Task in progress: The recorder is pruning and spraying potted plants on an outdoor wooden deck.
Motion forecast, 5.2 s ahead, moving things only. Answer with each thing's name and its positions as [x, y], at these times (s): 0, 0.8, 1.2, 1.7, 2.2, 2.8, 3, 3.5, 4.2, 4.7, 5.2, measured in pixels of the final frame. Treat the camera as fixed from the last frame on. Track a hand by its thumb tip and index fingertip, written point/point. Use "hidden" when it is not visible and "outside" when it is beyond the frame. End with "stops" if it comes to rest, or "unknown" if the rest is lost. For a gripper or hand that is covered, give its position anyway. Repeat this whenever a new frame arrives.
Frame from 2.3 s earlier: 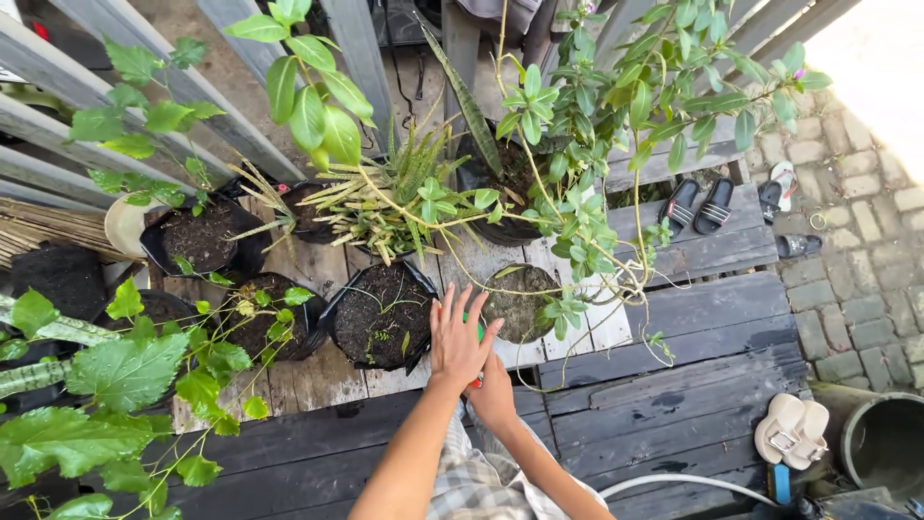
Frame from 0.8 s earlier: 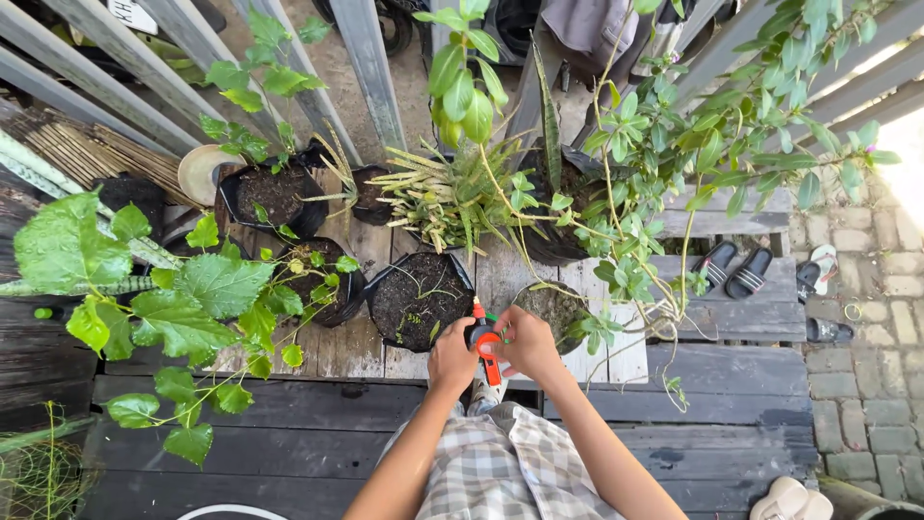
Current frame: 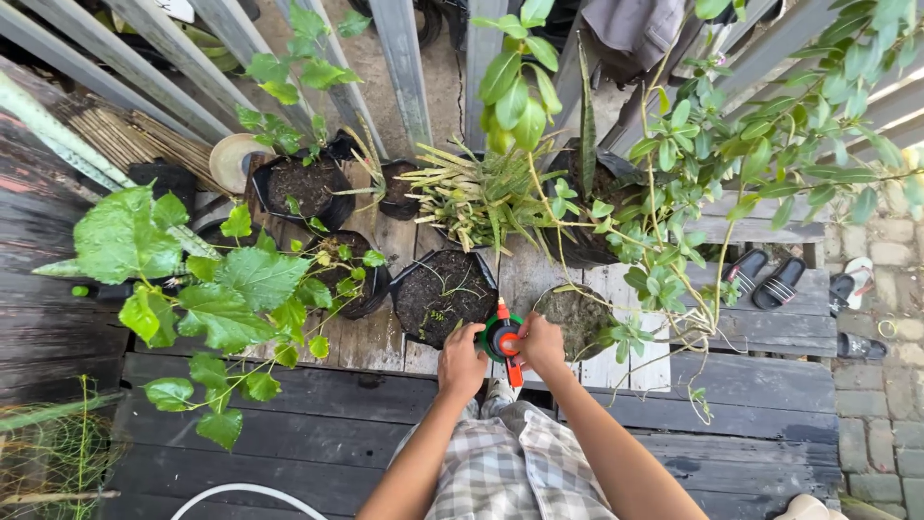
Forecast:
green pump sprayer with black and orange top: [501, 339] [500, 342] [500, 338] [500, 338] [507, 333] [503, 341] [505, 340] [507, 344] [543, 422] outside outside
left hand: [483, 354]/[479, 325] [474, 346]/[473, 324] [471, 344]/[468, 322] [477, 332]/[472, 318] [506, 345]/[489, 319] [478, 358]/[469, 340] [471, 361]/[462, 344] [450, 387]/[443, 370] [487, 392]/[485, 374] [639, 452]/[631, 428] [687, 479]/[678, 454]
right hand: [507, 344]/[523, 336] [512, 354]/[508, 348] [512, 352]/[519, 307] [508, 348]/[520, 288] [509, 340]/[529, 305] [508, 342]/[539, 323] [510, 346]/[526, 360] [494, 357]/[503, 356] [563, 418]/[560, 436] outside outside

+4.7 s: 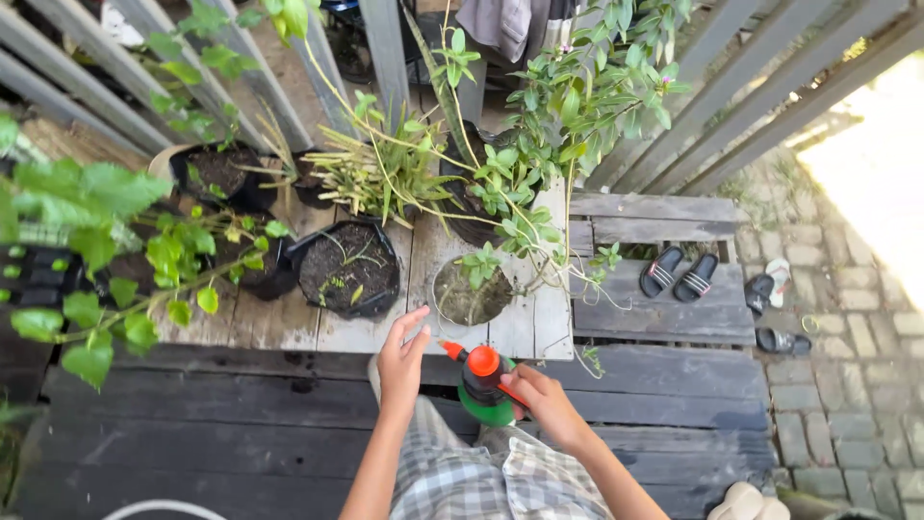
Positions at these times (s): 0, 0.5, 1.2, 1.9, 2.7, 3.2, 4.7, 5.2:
green pump sprayer with black and orange top: [487, 387] [583, 396] [624, 369] [656, 350] [665, 356] [755, 318] [801, 373] [769, 371]
left hand: [427, 328]/[426, 312] [457, 340]/[455, 323] [500, 363]/[489, 346] [553, 428]/[536, 413] [558, 432]/[541, 418] [653, 389]/[633, 380] [757, 504]/[733, 494] [731, 474]/[711, 466]
right hand: [509, 376]/[512, 397] [615, 375]/[611, 399] [641, 338]/[643, 360] [648, 336]/[650, 327] [659, 340]/[658, 328] [742, 307]/[737, 298] [785, 363]/[780, 350] [746, 364]/[743, 353]

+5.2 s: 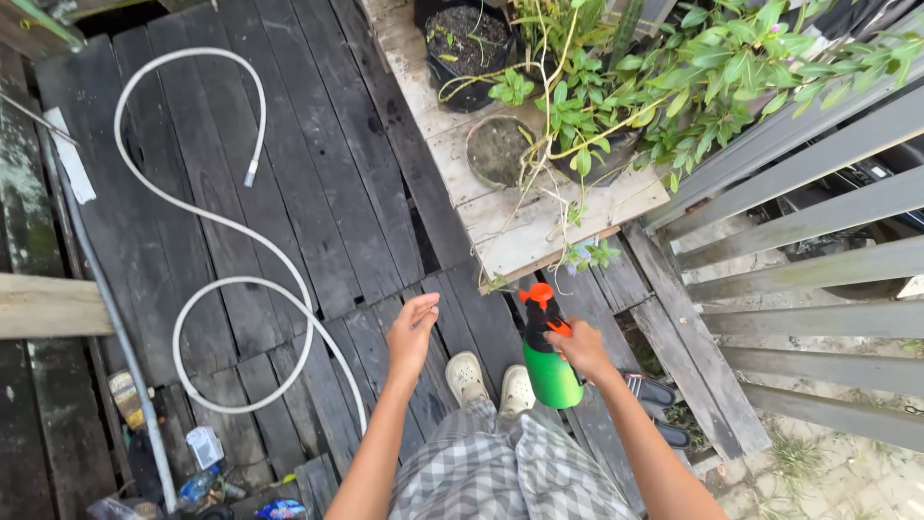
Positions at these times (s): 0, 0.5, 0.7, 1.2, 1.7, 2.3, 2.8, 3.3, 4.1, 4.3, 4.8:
green pump sprayer with black and orange top: [549, 352] [558, 336] [559, 337] [564, 340] [603, 336] [634, 336] [633, 328] [626, 327] [632, 312] stops
left hand: [433, 311]/[434, 298] [460, 311]/[458, 299] [460, 312]/[459, 301] [457, 312]/[455, 301] [478, 306]/[479, 295] [536, 301]/[535, 291] [538, 305]/[535, 295] [536, 311]/[532, 299] [539, 308]/[536, 298] [538, 308]/[534, 298] [542, 302]/[539, 290]
right hand: [547, 336]/[558, 337] [548, 317]/[558, 322] [550, 319]/[561, 325] [559, 322]/[568, 329] [609, 316]/[618, 325] [628, 320]/[636, 323] [625, 322]/[633, 318] [617, 318]/[626, 315] [630, 300]/[637, 301] [627, 297]/[633, 296] [632, 304]/[641, 304]

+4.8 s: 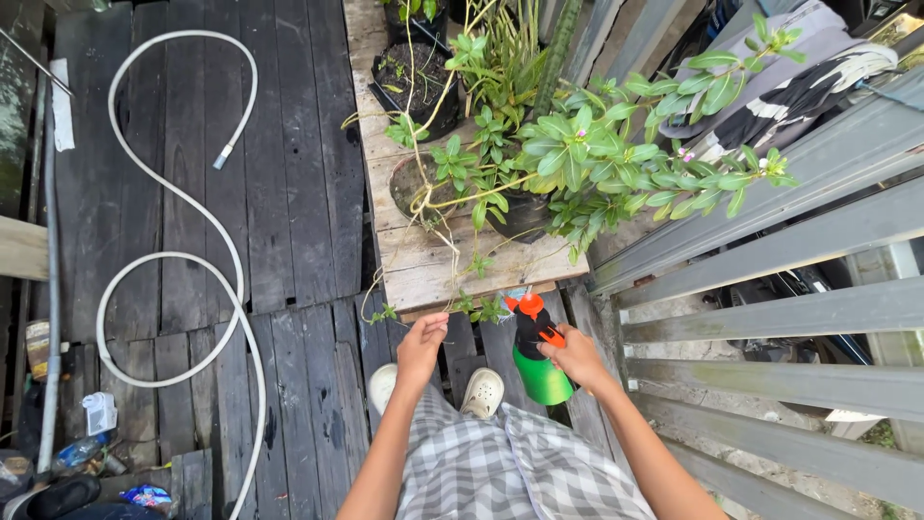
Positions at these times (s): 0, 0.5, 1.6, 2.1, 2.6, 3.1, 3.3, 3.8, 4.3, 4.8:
green pump sprayer with black and orange top: [539, 354] [538, 332] [559, 327] [612, 302] [680, 302] [770, 304] [791, 302] [800, 305] [764, 305] [718, 290]
left hand: [442, 328]/[444, 316] [445, 301]/[448, 288] [460, 246]/[469, 237] [522, 244]/[529, 234] [577, 245]/[581, 235] [630, 218]/[632, 202] [657, 218]/[659, 195] [648, 233]/[648, 214] [635, 224]/[638, 205] [620, 216]/[625, 198]
right hand: [538, 347]/[550, 349] [547, 323]/[556, 325] [578, 323]/[584, 331] [626, 299]/[630, 305] [710, 309]/[711, 313] [815, 313]/[814, 314] [837, 306]/[837, 310] [840, 296]/[839, 305] [795, 293]/[798, 309] [748, 285]/[748, 291]

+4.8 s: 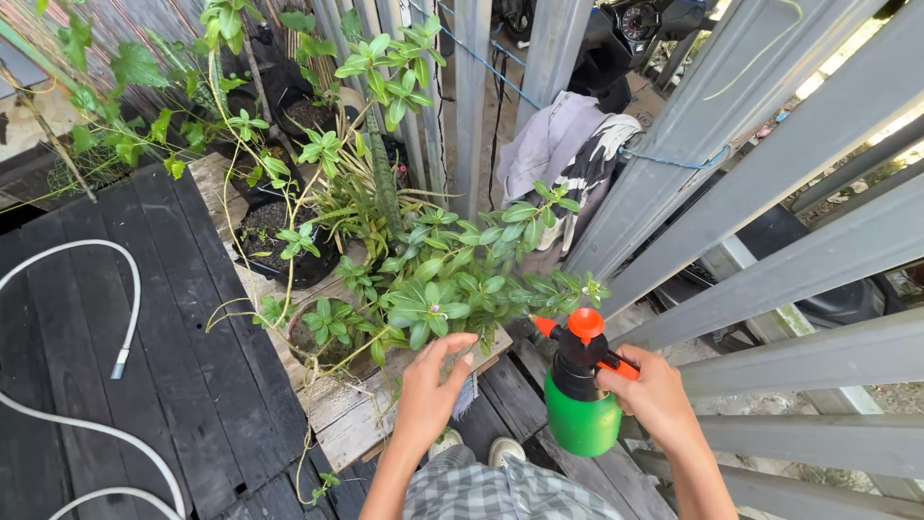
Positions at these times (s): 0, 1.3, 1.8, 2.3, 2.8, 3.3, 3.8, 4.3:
green pump sprayer with black and orange top: [582, 389] [548, 396] [532, 395] [535, 402] [538, 406] [558, 386] [590, 381] [624, 367]
left hand: [468, 359]/[470, 337] [387, 362]/[389, 342] [336, 396]/[333, 376] [340, 425]/[334, 409] [342, 409]/[337, 393] [348, 400]/[343, 383] [374, 376]/[372, 356] [407, 338]/[409, 318]
right hand: [602, 378]/[606, 381] [581, 397]/[585, 393] [558, 392]/[565, 389] [560, 397]/[566, 393] [561, 399]/[570, 394] [580, 375]/[586, 377] [621, 371]/[625, 376] [662, 358]/[666, 362]

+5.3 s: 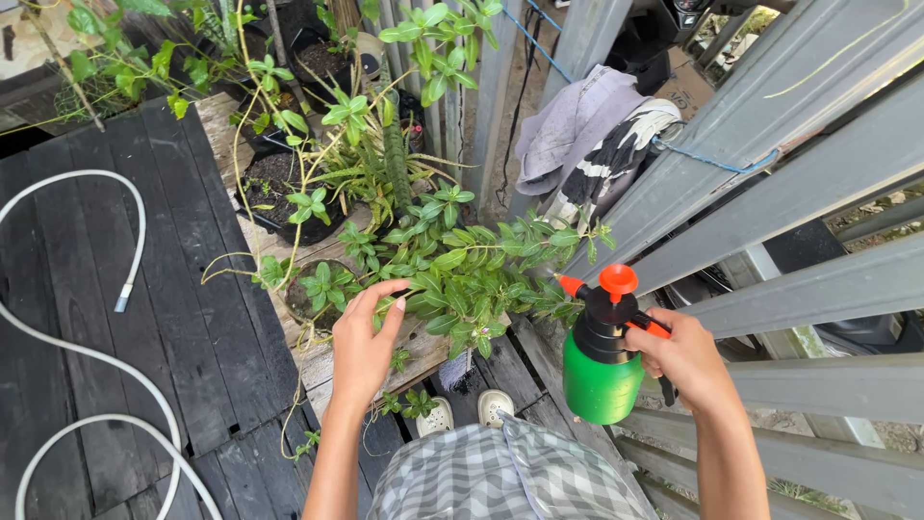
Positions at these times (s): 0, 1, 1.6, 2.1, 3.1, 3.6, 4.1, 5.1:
green pump sprayer with black and orange top: [603, 352] [558, 361] [566, 354] [581, 358] [556, 387] [544, 373] [507, 363] [501, 366]
left hand: [401, 301]/[402, 282] [372, 323]/[373, 304] [370, 326]/[370, 308] [383, 328]/[380, 307] [470, 346]/[460, 340] [405, 253]/[396, 258] [416, 211]/[403, 217] [400, 215]/[388, 216]
right hand: [629, 336]/[632, 342] [573, 350]/[579, 351] [580, 337]/[589, 343] [598, 338]/[607, 350] [570, 375]/[579, 380] [559, 368]/[566, 368] [518, 360]/[530, 354] [510, 362]/[522, 357]

